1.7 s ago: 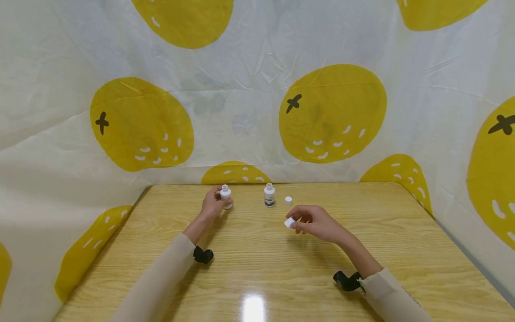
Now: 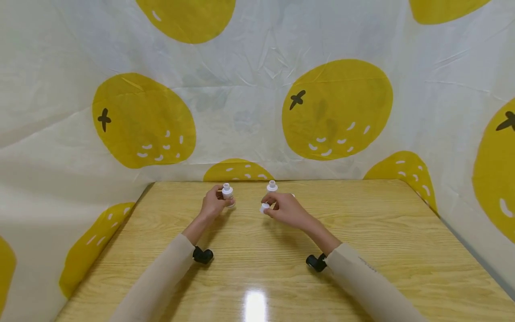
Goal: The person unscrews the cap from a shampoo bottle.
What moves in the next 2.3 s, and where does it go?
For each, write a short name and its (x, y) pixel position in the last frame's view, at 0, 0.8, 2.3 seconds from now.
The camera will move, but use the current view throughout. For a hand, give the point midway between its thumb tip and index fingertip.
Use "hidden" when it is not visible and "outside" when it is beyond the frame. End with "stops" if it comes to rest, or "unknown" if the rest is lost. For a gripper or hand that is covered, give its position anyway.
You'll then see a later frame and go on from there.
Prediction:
white bottle cap: (265, 207) (250, 199) (247, 200)
right hand: (268, 209) (253, 199) (261, 209)

